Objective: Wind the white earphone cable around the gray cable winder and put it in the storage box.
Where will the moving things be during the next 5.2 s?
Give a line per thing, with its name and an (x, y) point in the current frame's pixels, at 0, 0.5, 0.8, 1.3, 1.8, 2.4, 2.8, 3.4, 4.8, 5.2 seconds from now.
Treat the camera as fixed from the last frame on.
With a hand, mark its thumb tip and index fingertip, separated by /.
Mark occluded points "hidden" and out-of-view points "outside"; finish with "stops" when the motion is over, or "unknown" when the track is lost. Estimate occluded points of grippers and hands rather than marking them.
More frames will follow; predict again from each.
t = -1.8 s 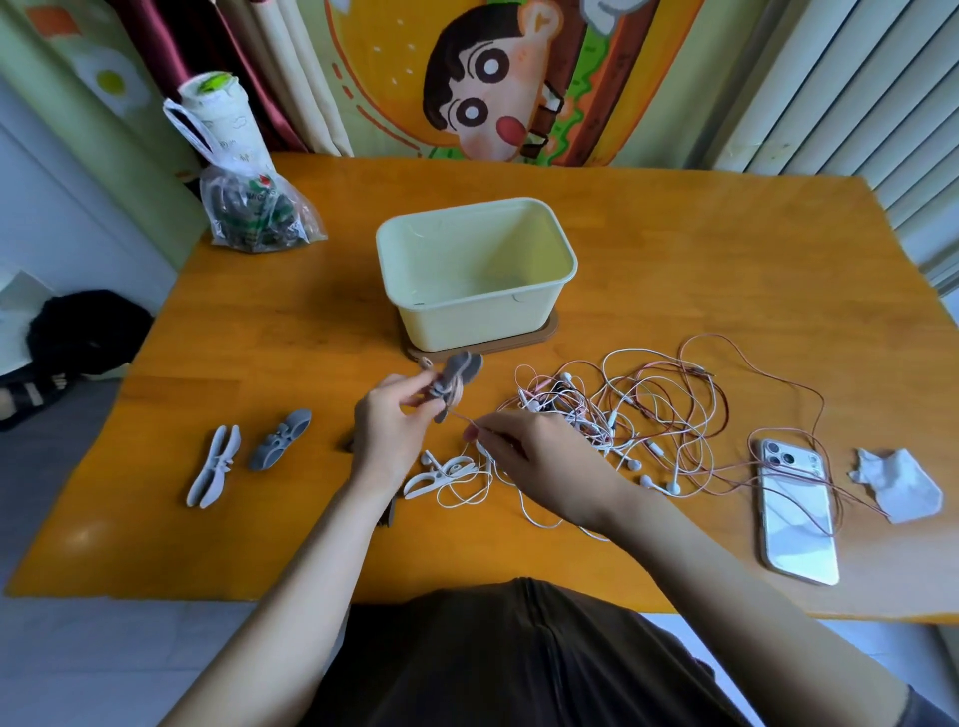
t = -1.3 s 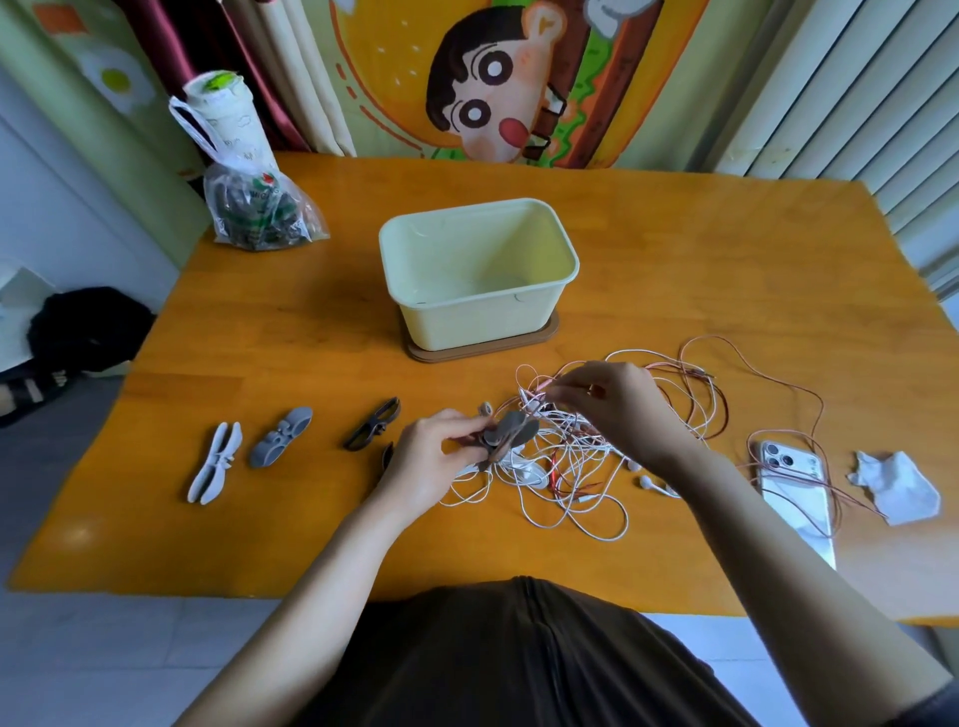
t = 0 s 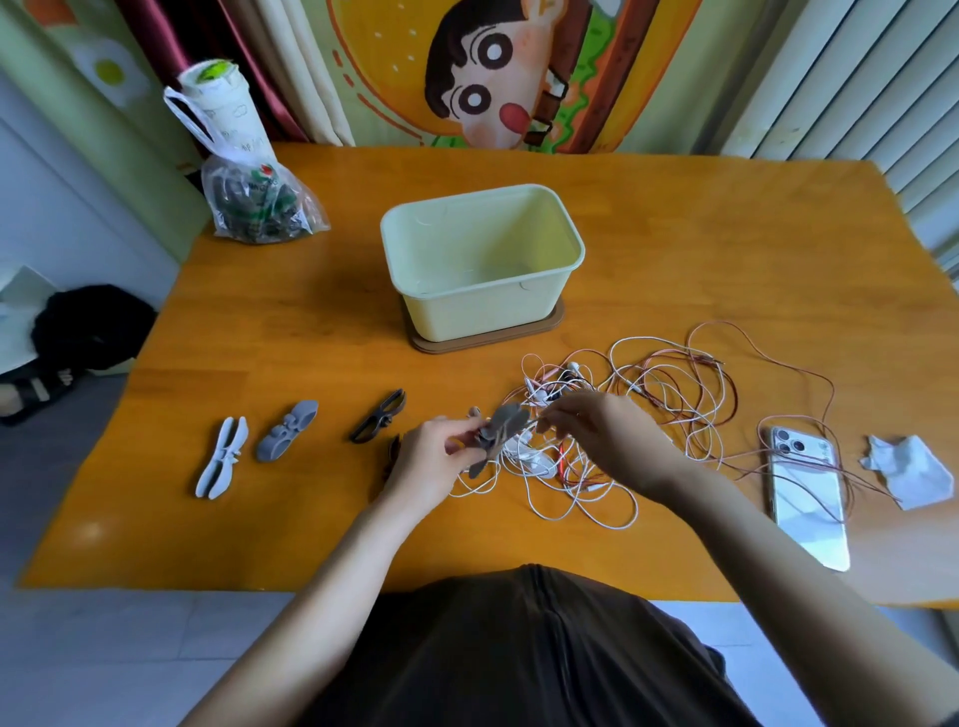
gray cable winder with earphones: (498, 433) (532, 396) (495, 356) (490, 393) (531, 427) (538, 436) (537, 411) (534, 388) (519, 378) (515, 385)
left hand: (482, 446)/(486, 408) (527, 424)/(534, 388) (505, 382)/(508, 352) (482, 409)/(480, 373) (510, 434)/(528, 401) (522, 438)/(539, 417) (537, 422)/(526, 367) (530, 388)/(541, 373) (521, 383)/(539, 366) (514, 390)/(525, 373)
right hand: (551, 407)/(539, 423) (559, 379)/(557, 403) (521, 416)/(504, 437) (530, 416)/(516, 418) (551, 385)/(551, 388) (548, 383)/(547, 395) (573, 362)/(569, 377) (581, 359)/(573, 371) (530, 385)/(526, 373) (539, 383)/(532, 369)

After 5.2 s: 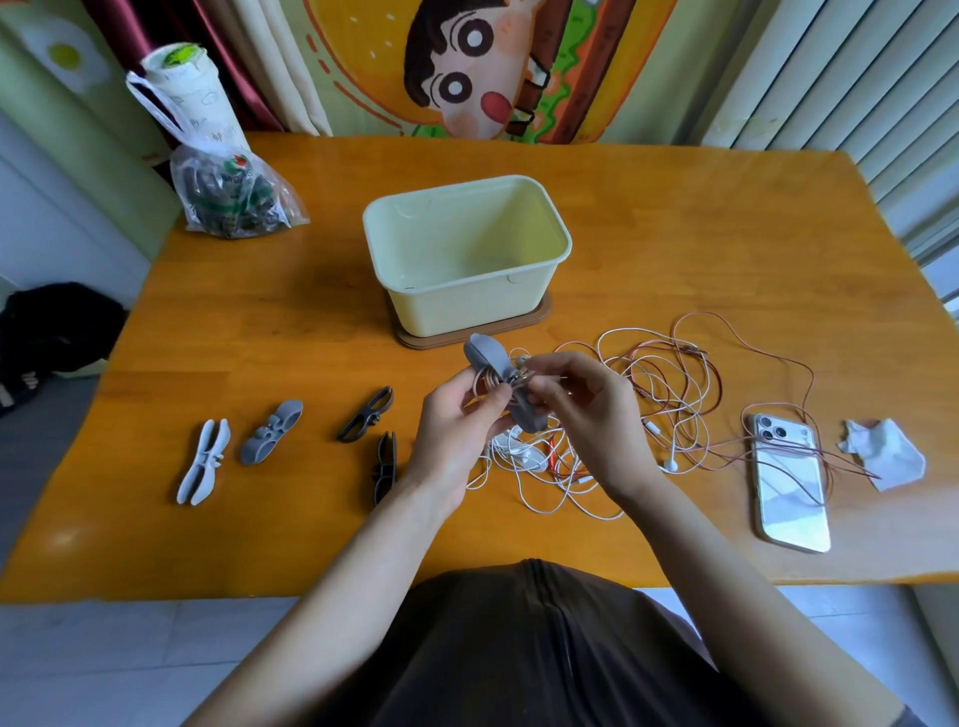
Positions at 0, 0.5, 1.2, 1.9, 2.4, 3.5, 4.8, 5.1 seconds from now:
gray cable winder with earphones: (506, 381) (515, 388) (511, 387) (515, 381) (484, 367) (459, 250) (448, 230) (469, 274)
left hand: (506, 386)/(517, 368) (514, 393)/(527, 375) (513, 399)/(515, 365) (515, 388)/(525, 353) (483, 370)/(487, 358) (409, 294)/(407, 292) (427, 217)/(416, 190) (460, 280)/(449, 277)
right hand: (532, 379)/(524, 365) (530, 376)/(540, 367) (531, 378)/(542, 365) (533, 362)/(533, 359) (498, 402)/(508, 373) (460, 254)/(472, 258) (483, 249)/(472, 225) (502, 280)/(488, 250)

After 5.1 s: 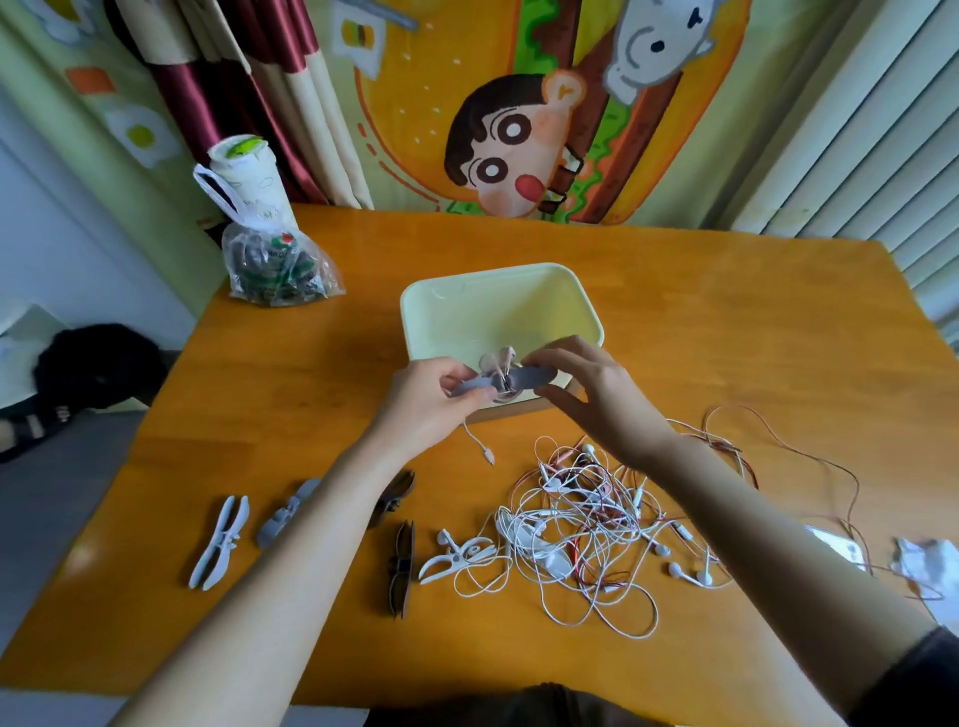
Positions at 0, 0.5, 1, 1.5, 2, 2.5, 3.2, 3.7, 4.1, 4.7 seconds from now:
gray cable winder with earphones: (503, 379) (527, 390) (524, 427) (525, 468) (562, 467) (559, 436) (558, 436) (530, 438) (523, 421) (498, 316)
left hand: (494, 386)/(482, 379) (508, 401)/(516, 410) (503, 437)/(507, 424) (510, 467)/(515, 446) (555, 468)/(547, 468) (552, 459)/(567, 457) (554, 443)/(571, 431) (527, 439)/(536, 434) (512, 413)/(508, 408) (452, 366)/(450, 370)
right hand: (536, 388)/(524, 356) (487, 452)/(487, 448) (552, 444)/(549, 445) (581, 456)/(575, 449) (559, 441)/(561, 432) (562, 460)/(563, 446) (576, 442)/(578, 444) (570, 446)/(588, 416) (550, 452)/(537, 415) (515, 327)/(527, 334)

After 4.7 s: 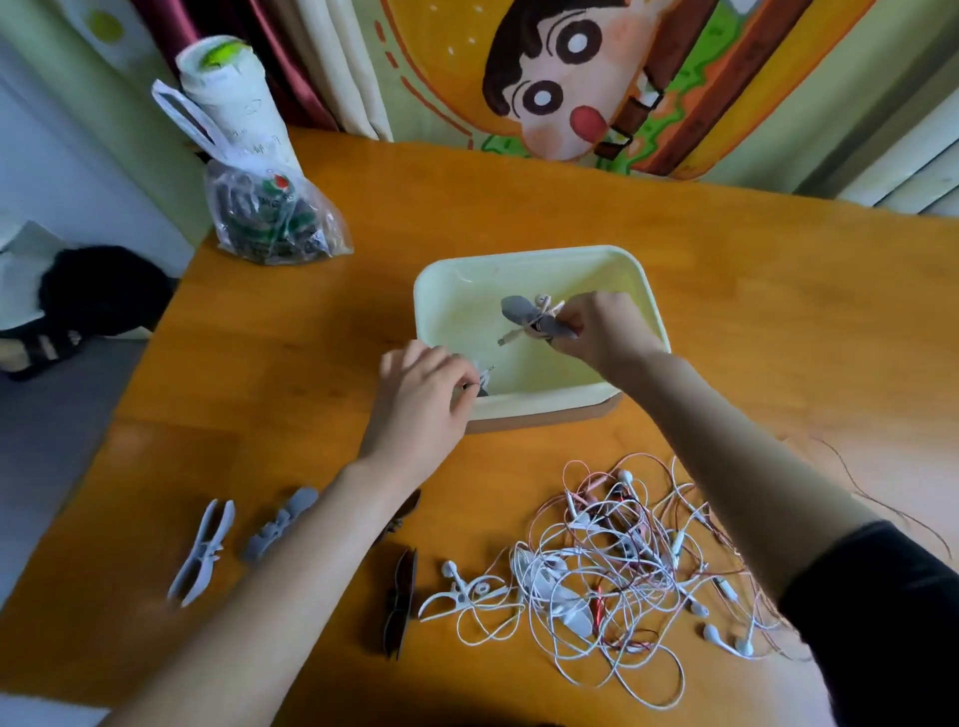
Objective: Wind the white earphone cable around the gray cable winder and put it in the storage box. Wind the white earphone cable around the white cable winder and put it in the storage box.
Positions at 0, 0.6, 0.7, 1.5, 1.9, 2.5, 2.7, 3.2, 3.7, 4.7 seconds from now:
gray cable winder with earphones: (536, 318) (505, 353) stops
white cable winder: (467, 596) (467, 596) (467, 596) (467, 596) (468, 581) (511, 561) (509, 557) (465, 571) (462, 592) (453, 649)
white earphone cable: (485, 612) (485, 612) (485, 612) (485, 612) (485, 612) (534, 569) (517, 561) (545, 524) (526, 514) (568, 489)
left hand: (474, 384)/(471, 388) (481, 385)/(467, 396) (482, 383)/(467, 398) (484, 590)/(475, 549) (469, 577)/(463, 567) (515, 540)/(507, 525) (512, 549)/(501, 538) (460, 560)/(466, 521) (518, 532)/(521, 546) (505, 475)/(535, 494)
right hand: (556, 330)/(569, 339) (518, 367)/(533, 367) (516, 366)/(531, 369) (529, 584)/(517, 507) (568, 552)/(555, 519) (517, 563)/(518, 554) (547, 541)/(541, 551) (575, 536)/(565, 547) (585, 550)/(593, 492) (660, 468)/(659, 474)

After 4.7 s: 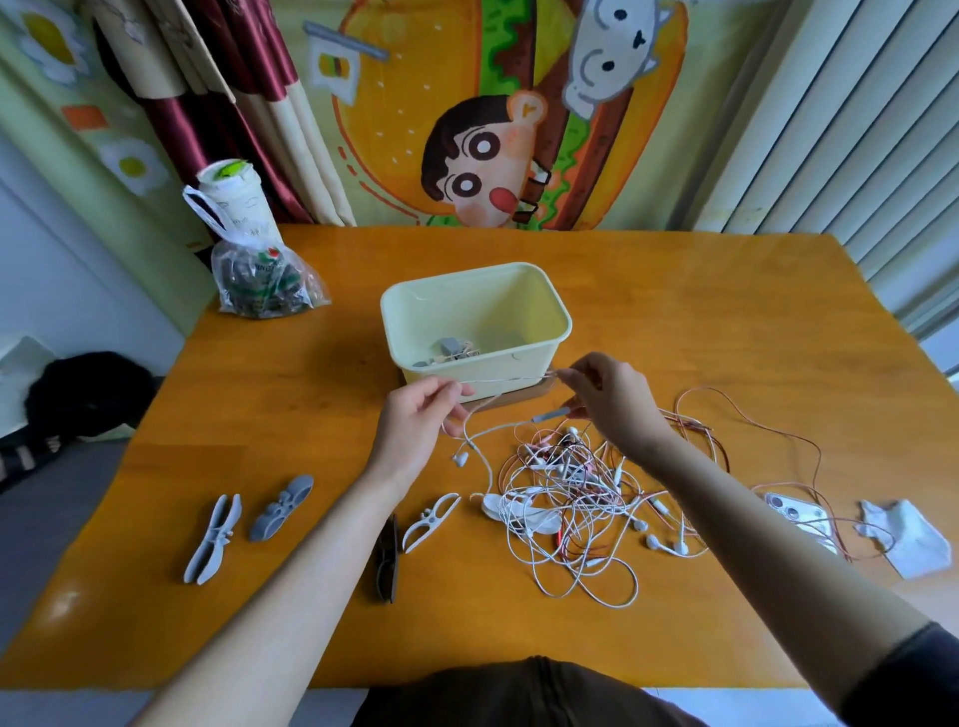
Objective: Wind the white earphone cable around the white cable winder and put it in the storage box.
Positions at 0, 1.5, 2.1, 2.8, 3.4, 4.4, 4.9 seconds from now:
white earphone cable: (506, 412) (514, 444) (499, 456) (501, 435) (516, 431) (488, 397) (469, 425)
left hand: (452, 385)/(473, 389) (479, 461)/(488, 466) (477, 444)/(489, 447) (414, 461)/(420, 455) (492, 447)/(504, 462) (457, 351)/(475, 348) (439, 374)/(460, 368)
right hand: (559, 370)/(563, 380) (568, 374)/(555, 388) (530, 420)/(529, 425) (560, 397)/(553, 408) (575, 358)/(569, 376) (516, 360)/(505, 373) (531, 352)/(513, 378)

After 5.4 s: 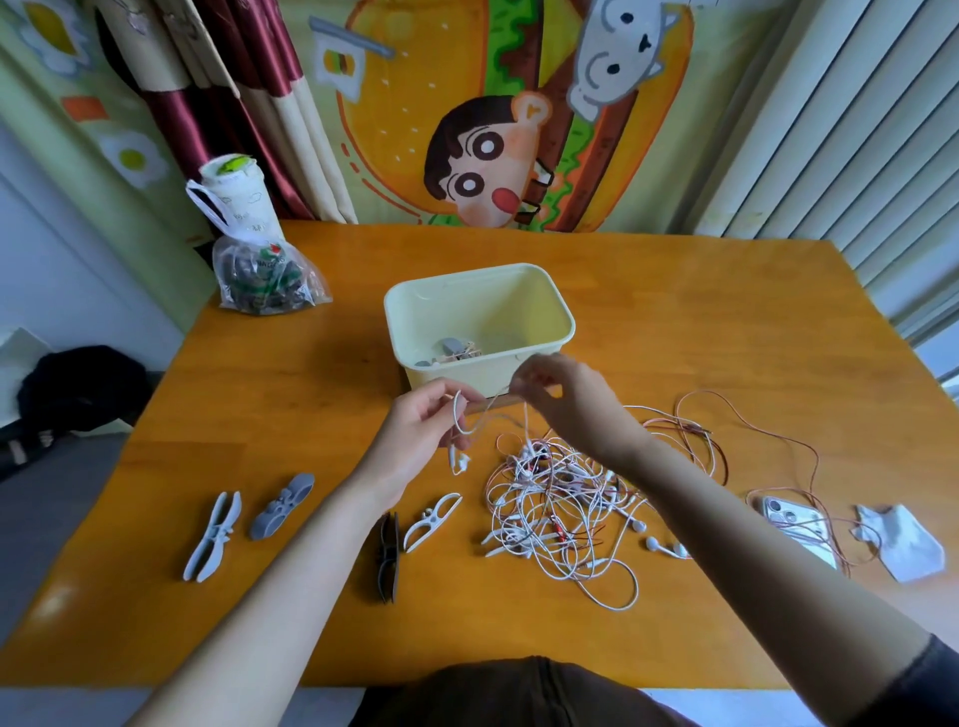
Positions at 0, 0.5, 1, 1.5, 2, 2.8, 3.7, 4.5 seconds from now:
white earphone cable: (479, 415) (499, 432) (497, 441) (487, 443) (511, 432) (491, 428) (487, 427) (489, 417)
left hand: (463, 401)/(483, 404) (448, 427)/(466, 434) (479, 405)/(502, 418) (445, 408)/(465, 413) (452, 419)/(470, 430) (500, 443)/(505, 451) (495, 429)/(500, 431) (493, 427)/(509, 434)
right hand: (513, 383)/(509, 390) (625, 328)/(612, 339) (517, 442)/(489, 418) (526, 419)/(519, 436) (578, 382)/(562, 402) (524, 430)/(518, 426) (502, 433)/(500, 445) (503, 436)/(505, 443)

